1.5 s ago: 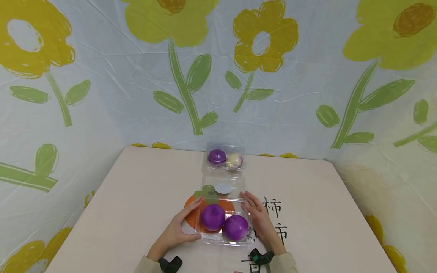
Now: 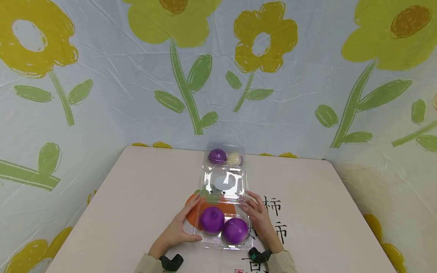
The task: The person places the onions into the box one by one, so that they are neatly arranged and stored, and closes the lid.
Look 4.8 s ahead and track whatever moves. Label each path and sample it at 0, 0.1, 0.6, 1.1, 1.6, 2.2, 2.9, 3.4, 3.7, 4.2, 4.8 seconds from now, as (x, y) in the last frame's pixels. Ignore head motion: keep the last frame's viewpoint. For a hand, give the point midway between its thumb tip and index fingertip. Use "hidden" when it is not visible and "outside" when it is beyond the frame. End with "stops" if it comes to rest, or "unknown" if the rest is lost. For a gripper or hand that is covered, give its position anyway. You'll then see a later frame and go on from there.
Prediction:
left hand: (201, 220) (201, 220) (199, 218) (199, 218) (200, 223) (200, 224) (197, 216) (196, 235) (198, 247) (203, 249) (204, 242)
right hand: (247, 201) (247, 201) (248, 201) (248, 206) (248, 210) (252, 208) (254, 222) (251, 233) (250, 244) (246, 251) (247, 244)

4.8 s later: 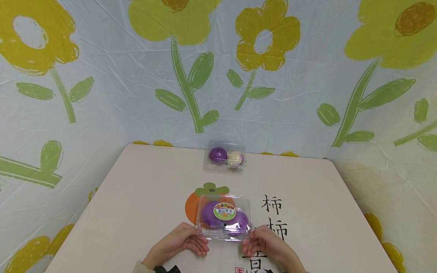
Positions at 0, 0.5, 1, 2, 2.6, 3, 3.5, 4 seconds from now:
clear plastic box with two purple onions: (224, 218) (224, 218) (224, 217) (224, 217) (224, 213) (225, 206) (226, 194) (226, 187)
left hand: (205, 240) (204, 240) (201, 239) (204, 218) (205, 214) (207, 206) (208, 194) (208, 188)
right hand: (248, 243) (248, 243) (251, 241) (246, 222) (245, 218) (245, 209) (245, 198) (244, 194)

